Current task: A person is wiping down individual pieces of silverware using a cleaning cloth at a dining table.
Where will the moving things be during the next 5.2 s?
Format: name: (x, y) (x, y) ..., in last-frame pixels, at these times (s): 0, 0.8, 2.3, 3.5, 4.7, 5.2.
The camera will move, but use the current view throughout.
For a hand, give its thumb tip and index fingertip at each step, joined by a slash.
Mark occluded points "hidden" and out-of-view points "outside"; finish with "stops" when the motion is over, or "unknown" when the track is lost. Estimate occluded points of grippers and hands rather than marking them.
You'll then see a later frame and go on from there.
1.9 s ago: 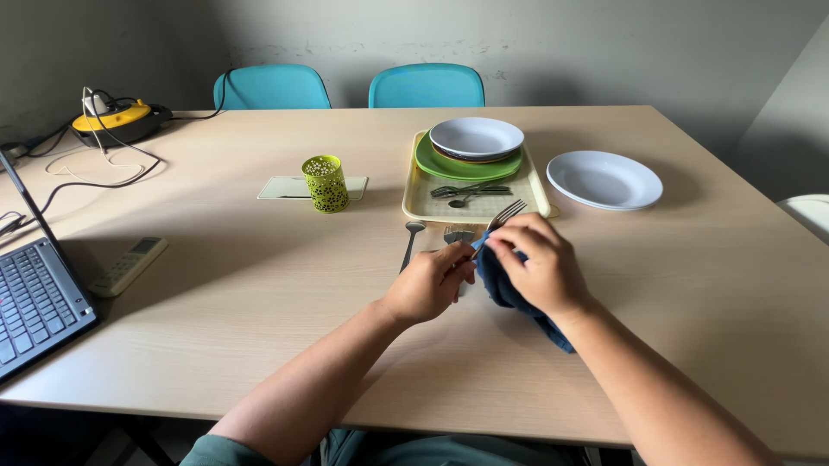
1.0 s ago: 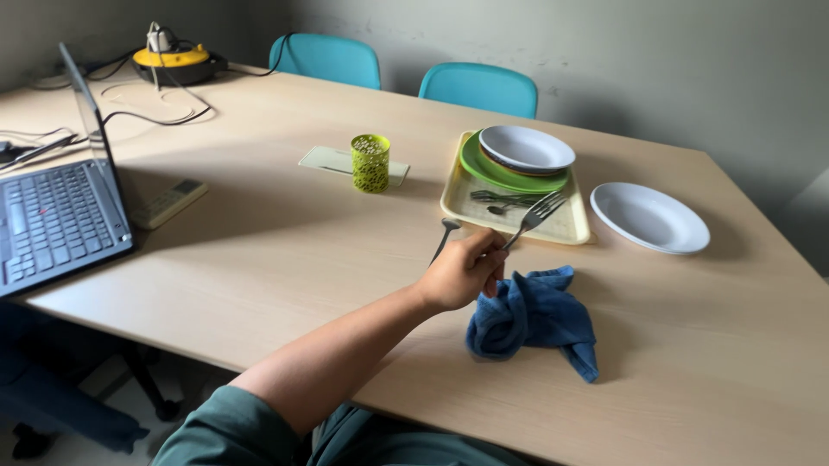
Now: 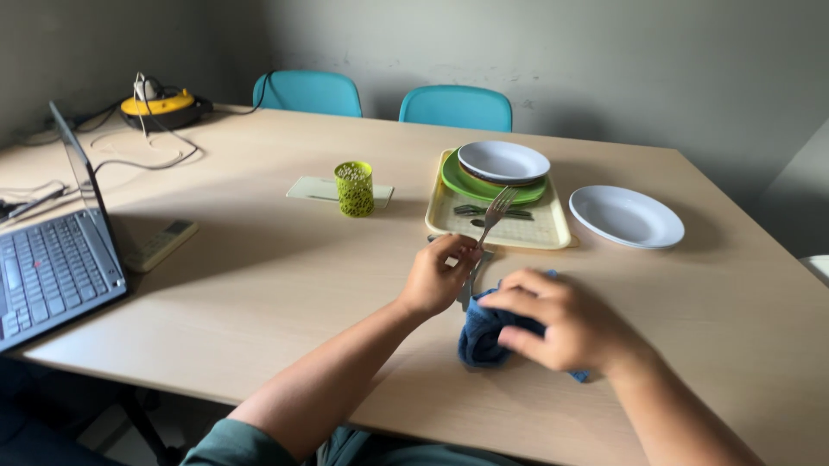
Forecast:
metal fork: (482, 239) (510, 263) (488, 239) (529, 266) (499, 256) (501, 255)
blue cleaning cloth: (499, 330) (548, 298) (549, 295) (538, 303) (542, 304) (546, 310)
left hand: (476, 250)/(476, 246) (496, 283)/(502, 279) (483, 255)/(488, 254) (495, 257)/(493, 240) (492, 250)/(492, 260) (491, 251)/(489, 265)
right hand: (507, 342)/(491, 307) (527, 258)/(529, 242) (554, 244)/(553, 231) (522, 259)/(523, 260) (502, 273)/(500, 241) (504, 279)/(507, 253)

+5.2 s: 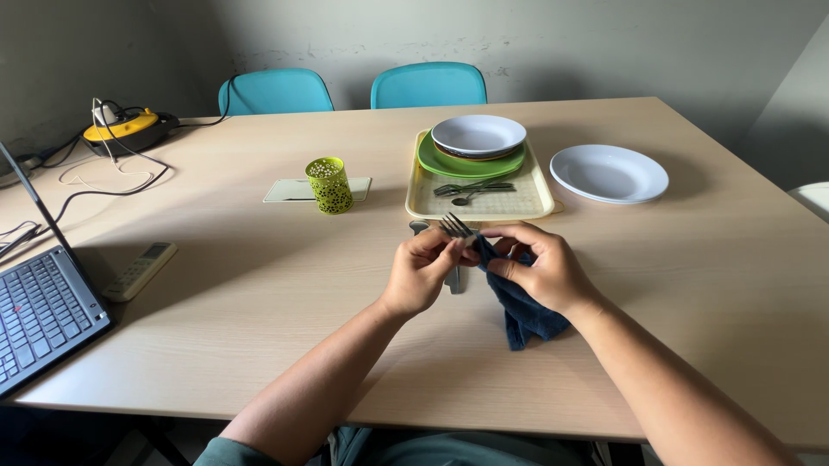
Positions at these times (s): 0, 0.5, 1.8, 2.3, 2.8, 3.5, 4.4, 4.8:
metal fork: (477, 243) (476, 240) (479, 242) (475, 252) (475, 251) (462, 231) (476, 236) (478, 252)
blue cleaning cloth: (521, 298) (517, 301) (522, 297) (523, 298) (521, 297) (531, 282) (517, 298) (524, 298)
left hand: (465, 240)/(465, 255) (457, 232)/(456, 247) (468, 250)/(467, 258) (473, 258)/(463, 273) (473, 259)/(459, 277) (457, 235)/(462, 255) (464, 246)/(471, 256) (474, 258)/(473, 271)
right hand: (483, 267)/(482, 240) (483, 265)/(480, 255) (493, 245)/(496, 228) (502, 236)/(505, 229) (498, 236)/(501, 229) (523, 215)/(537, 208) (486, 248)/(487, 237) (505, 232)/(508, 230)

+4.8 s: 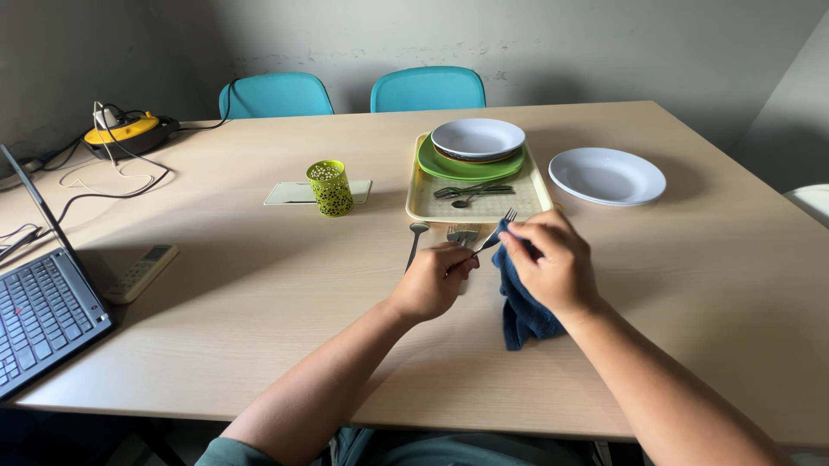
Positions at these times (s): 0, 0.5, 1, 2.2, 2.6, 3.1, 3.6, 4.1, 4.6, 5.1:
metal fork: (477, 252) (478, 251) (467, 240) (486, 246) (479, 238) (482, 234) (491, 235) (510, 236) (476, 252) (411, 199)
blue cleaning cloth: (523, 298) (519, 303) (533, 281) (525, 288) (517, 291) (515, 289) (513, 298) stops
left hand: (473, 258)/(473, 272) (468, 261)/(472, 270) (461, 246)/(471, 256) (468, 265)/(476, 253) (474, 257)/(476, 244) (476, 255)/(477, 244) (483, 264)/(485, 255) (464, 251)/(469, 242) (477, 252)/(477, 250) (408, 193)/(417, 199)
right hand: (504, 232)/(506, 230) (494, 240)/(497, 238) (534, 209)/(542, 205) (505, 222)/(511, 213) (489, 234)/(500, 228) (504, 233)/(509, 230) (488, 245)/(489, 239) (505, 247)/(505, 239) (488, 273)/(480, 262) (500, 262)/(493, 252)

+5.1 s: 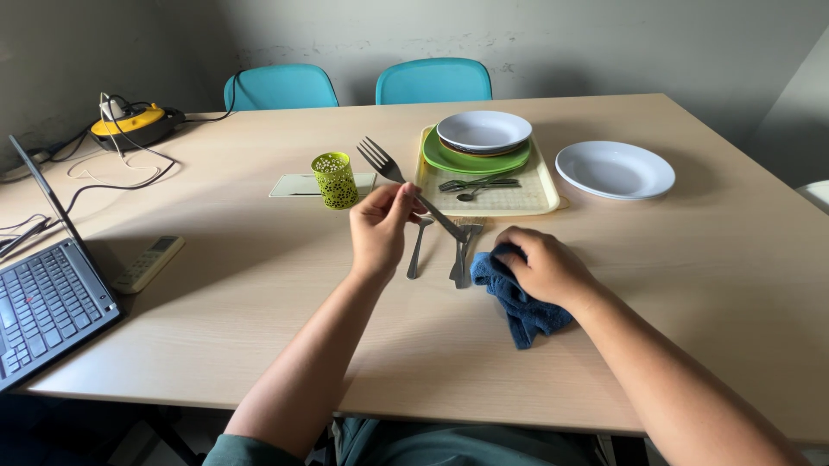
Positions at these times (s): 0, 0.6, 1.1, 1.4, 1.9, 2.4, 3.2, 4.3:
metal fork: (414, 193) (470, 239) (474, 240) (479, 245) (469, 238) (470, 237) (477, 238) (499, 232)
blue cleaning cloth: (521, 295) (515, 293) (515, 292) (521, 284) (528, 274) (523, 276) (518, 288) (520, 292)
left hand: (412, 186)/(421, 193) (474, 250)/(472, 257) (470, 254)/(478, 260) (469, 254)/(479, 256) (462, 241)/(474, 247) (471, 241)/(473, 239) (470, 246)/(478, 252) (477, 259)/(477, 270)
right hand: (504, 257)/(497, 247) (483, 251)/(481, 224) (495, 239)/(482, 232) (506, 227)/(498, 219) (525, 209)/(534, 189) (518, 214)/(524, 197) (492, 235)/(488, 212) (504, 230)/(490, 228)

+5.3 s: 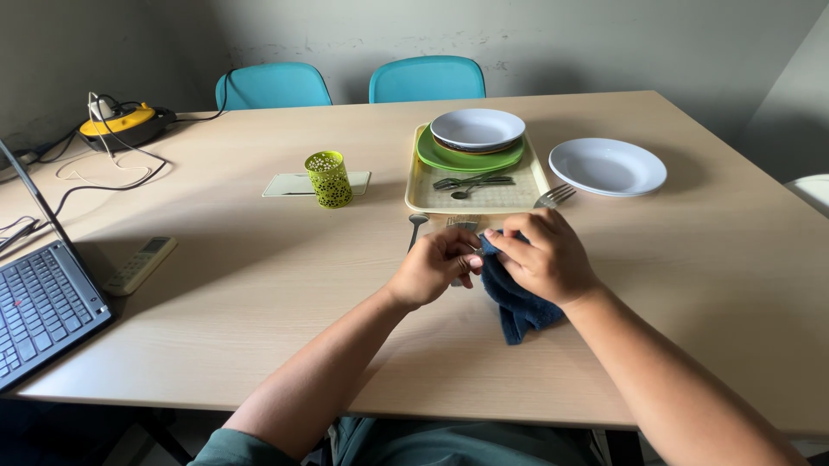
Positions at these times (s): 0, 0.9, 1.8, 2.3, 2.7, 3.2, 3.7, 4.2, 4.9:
metal fork: (512, 227) (512, 223) (479, 243) (478, 247) (480, 257) (476, 238) (477, 236) (489, 249) (485, 244)
blue cleaning cloth: (517, 293) (525, 276) (522, 286) (520, 286) (522, 284) (534, 270) (531, 291) stops
left hand: (480, 257)/(483, 243) (475, 254)/(480, 255) (468, 258)/(473, 264) (468, 262)/(470, 267) (468, 267)/(462, 277) (460, 254)/(466, 257) (464, 244)/(471, 253) (472, 254)/(482, 260) (465, 247)/(474, 255)
right hand: (501, 238)/(491, 234) (532, 211)/(516, 209) (501, 229)/(501, 217) (496, 232)/(501, 222) (500, 234)/(512, 228) (553, 202)/(570, 200) (515, 227)/(524, 223) (491, 239)/(509, 252) (513, 223)/(524, 237)

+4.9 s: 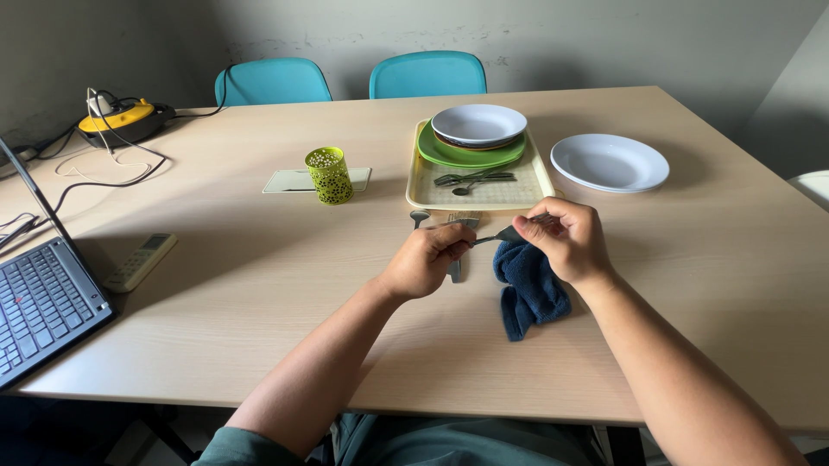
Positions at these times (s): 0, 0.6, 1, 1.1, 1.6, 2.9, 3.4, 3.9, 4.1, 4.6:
metal fork: (484, 241) (467, 221) (462, 212) (461, 211) (446, 210) (464, 224) (460, 246) (456, 259) (453, 260) (448, 263)
left hand: (465, 243)/(474, 251) (453, 229)/(464, 234) (448, 224)/(458, 224) (447, 223)/(456, 223) (436, 223)/(438, 224) (453, 249)/(454, 244) (455, 259)/(455, 245) (451, 265)/(457, 261) (447, 261)/(451, 256) (407, 218)/(409, 204)
right hand: (513, 219)/(524, 233) (532, 202)/(537, 231) (529, 207)/(529, 226) (533, 206)/(522, 215) (532, 433)/outside (486, 241)/(466, 220) (474, 246)/(460, 237) (472, 231)/(465, 235) (462, 212)/(460, 216) (442, 203)/(453, 205)

